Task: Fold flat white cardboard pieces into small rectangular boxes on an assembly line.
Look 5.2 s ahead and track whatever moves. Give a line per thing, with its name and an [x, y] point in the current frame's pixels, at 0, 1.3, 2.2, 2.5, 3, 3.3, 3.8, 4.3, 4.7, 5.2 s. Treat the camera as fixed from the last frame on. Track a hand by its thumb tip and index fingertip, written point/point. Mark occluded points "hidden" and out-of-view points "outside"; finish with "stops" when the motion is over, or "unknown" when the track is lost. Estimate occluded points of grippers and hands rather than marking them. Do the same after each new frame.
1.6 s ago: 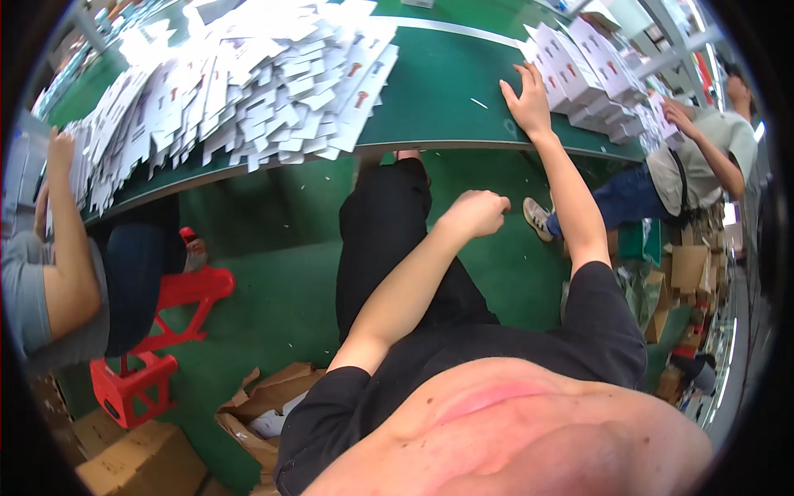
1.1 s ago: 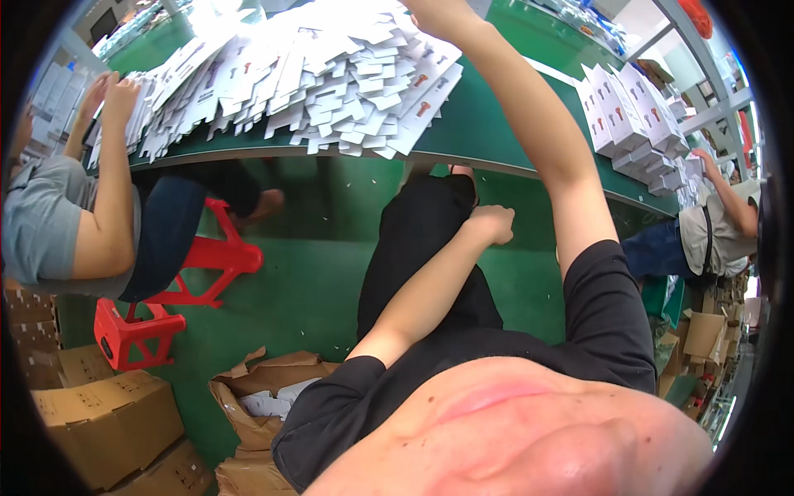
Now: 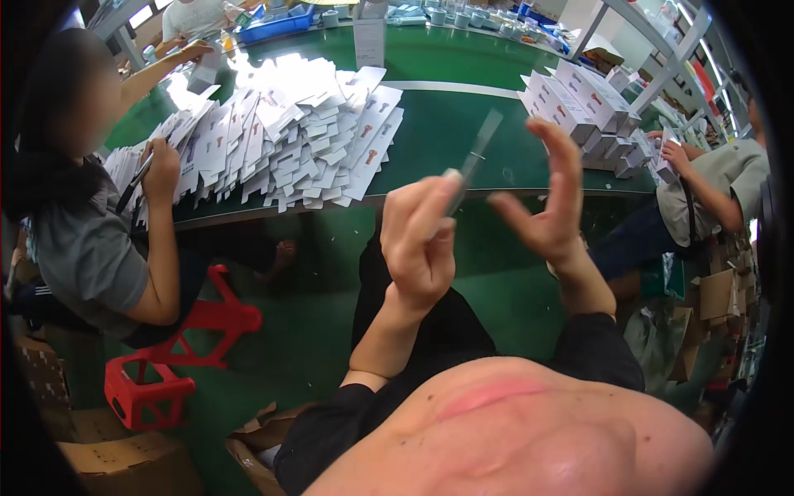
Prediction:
white cardboard box: [471, 164] [469, 217] [480, 229] [487, 233] [582, 88] stops
white cardboard box: hidden hidden hidden hidden hidden hidden hidden [266, 153] [504, 160] [463, 196]
left hand: [465, 223]/[463, 186] [473, 267]/[436, 214] [452, 249]/[462, 224] [460, 229]/[444, 197] [360, 153]/[346, 127] [302, 123]/[288, 109] [296, 154]/[271, 127] [263, 215]/[266, 191] [484, 198]/[494, 161] [419, 240]/[427, 189]
right hand: [497, 198]/[537, 132] [471, 253]/[457, 172] [475, 243]/[460, 187] [466, 271]/[473, 192] [585, 111]/[600, 91] [541, 129]/[554, 106] [465, 182]/[464, 155] [477, 205]/[476, 175] [458, 184]/[497, 138] [441, 244]/[446, 163]

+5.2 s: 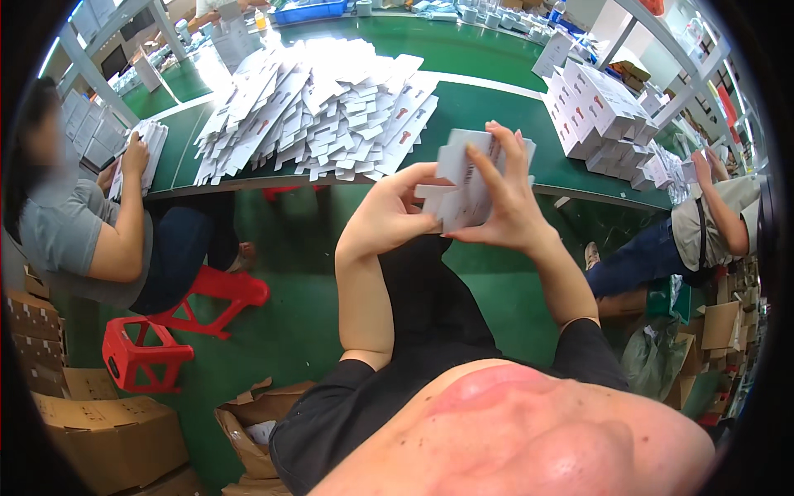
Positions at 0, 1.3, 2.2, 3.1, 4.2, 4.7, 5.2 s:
white cardboard box: [478, 180] [516, 267] [496, 182] [447, 88] [543, 118] stops
left hand: [430, 218]/[443, 170] [552, 349]/[574, 285] [495, 129]/[494, 105] [410, 74]/[403, 33] [228, 165]/[214, 170] [238, 170]/[222, 174] [235, 163]/[219, 168]
right hand: [453, 227]/[463, 145] [545, 320]/[565, 277] [512, 121]/[502, 86] [500, 92]/[493, 50] unknown

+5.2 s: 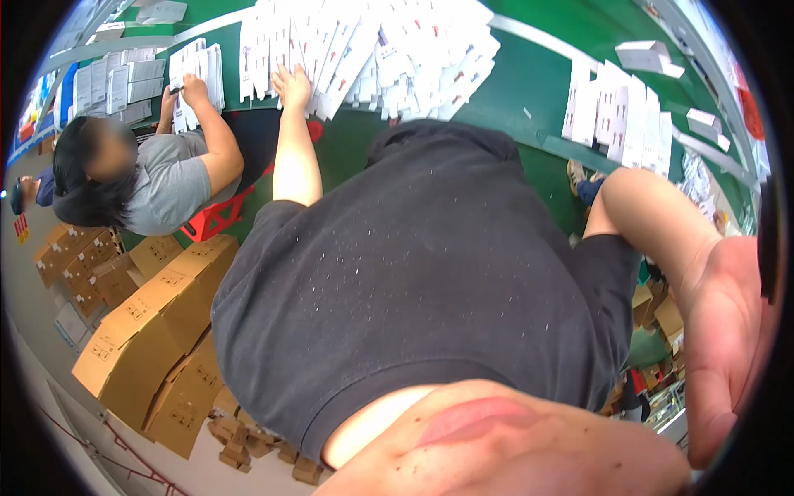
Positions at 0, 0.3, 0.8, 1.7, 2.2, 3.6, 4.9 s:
flat printed box blank: hidden hidden hidden hidden hidden [312, 39] [247, 39]
bunch of flat box blanks: [298, 52] [298, 52] [298, 52] [298, 52] [321, 53] [352, 54] [333, 61]
left hand: [299, 65]/[280, 64] [298, 77]/[281, 75] [303, 69]/[285, 69] [246, 47]/[234, 54] [290, 44]/[272, 47] [327, 43]/[312, 50] [238, 68]/[239, 61]

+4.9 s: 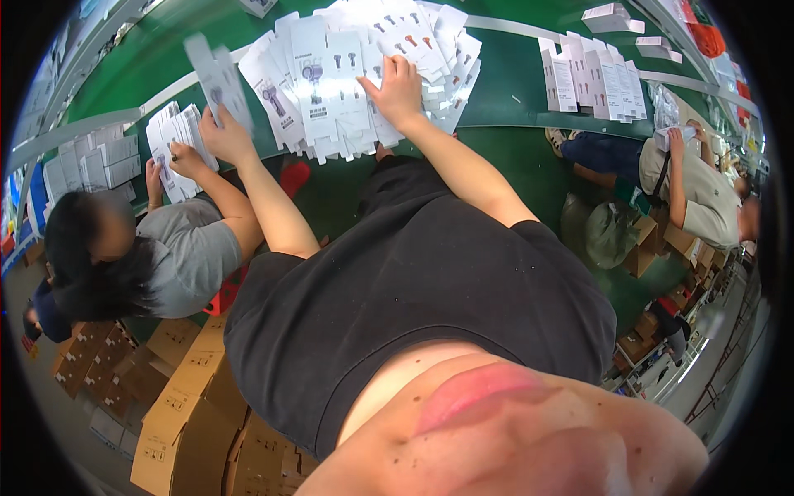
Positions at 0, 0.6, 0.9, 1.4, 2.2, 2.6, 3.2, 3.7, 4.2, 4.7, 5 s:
flat printed box blank: [221, 84] [162, 149] hidden hidden hidden hidden hidden hidden hidden hidden hidden
bunch of flat box blanks: [329, 87] [332, 91] [333, 80] [348, 81] [391, 82] [390, 73] [415, 75] [424, 58] stops
white cardboard box: hidden hidden hidden hidden hidden hidden hidden [475, 77] [563, 109] [630, 136] [622, 130]
left hand: [226, 113]/[223, 107] [292, 92]/[266, 96] [294, 90]/[281, 96] [319, 93]/[310, 94] [367, 84]/[363, 81] [373, 74]/[341, 76] [412, 106]/[405, 66] [409, 136]/[428, 96] [503, 113]/[491, 60] [594, 122]/[609, 90] [595, 118]/[605, 95]
right hand: [361, 80]/[386, 61] [374, 63]/[392, 52] [371, 56]/[393, 57] [369, 79]/[406, 58] [433, 63]/[457, 62] [438, 62]/[452, 57] [474, 76]/[470, 68] [473, 102]/[481, 68] [506, 141]/[544, 72] [604, 121]/[604, 90] [605, 123]/[599, 97]

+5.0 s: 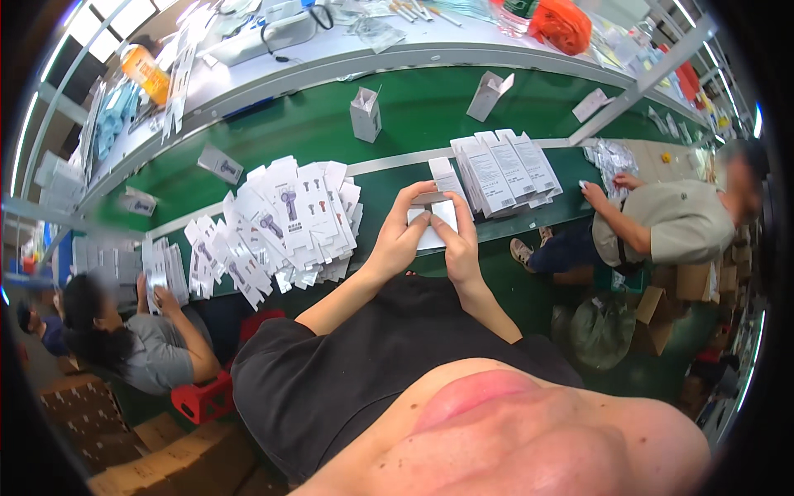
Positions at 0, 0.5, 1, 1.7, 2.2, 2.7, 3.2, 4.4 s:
white cardboard box: [432, 221] [416, 236] [414, 199] [455, 191] [477, 184] stops
white cardboard box: hidden hidden hidden [305, 217] [311, 226] [304, 219] [397, 210] [433, 224]
left hand: [427, 222]/[433, 192] [411, 253]/[412, 229] [356, 243]/[351, 215] [315, 267]/[316, 241] [314, 270]/[323, 248] [299, 267]/[306, 242] [363, 239]/[355, 206] [423, 225]/[437, 202]
right hand: [443, 222]/[435, 197] [425, 243]/[407, 211] [421, 239]/[422, 210] [449, 220]/[457, 200] [416, 221]/[425, 201] [386, 251]/[381, 233] [371, 223]/[371, 181] [440, 214]/[429, 191]

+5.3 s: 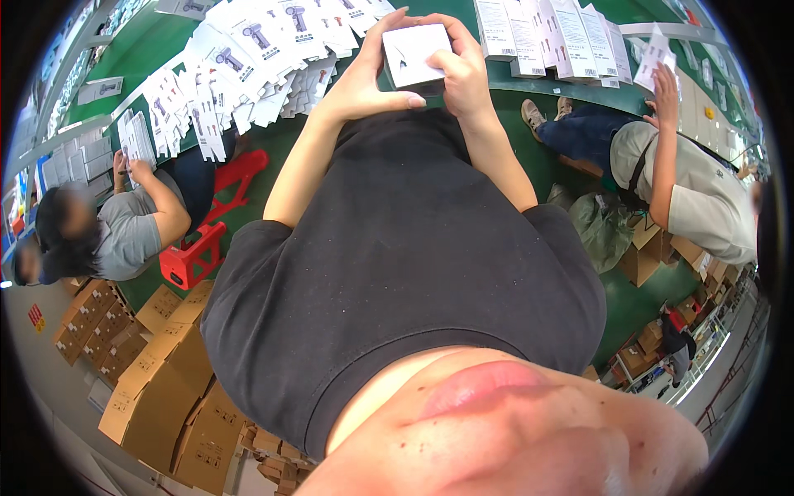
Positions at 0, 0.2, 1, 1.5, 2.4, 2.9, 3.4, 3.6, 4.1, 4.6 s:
white cardboard box: [416, 57] [423, 56] [470, 18] [480, 26] [461, 11] hidden hidden hidden hidden hidden
white cardboard box: hidden hidden outside outside [437, 40] [473, 17] [454, 20] [450, 27] [436, 48] [440, 58]
left hand: [419, 85]/[409, 22] [421, 92]/[413, 29] [357, 24]/[357, 15] [364, 18]/[367, 5] [431, 31]/outside [439, 26]/outside [436, 23]/[452, 7] [444, 41]/[447, 7] [440, 81]/[414, 2] [443, 91]/[427, 24]
right hand: [432, 60]/[418, 21] [435, 61]/[427, 26] [459, 55]/[468, 33] [476, 66]/[488, 45] [431, 73]/[455, 13] [470, 21]/outside [471, 21]/outside [457, 36]/outside [438, 49]/[441, 18] [432, 62]/[439, 29]

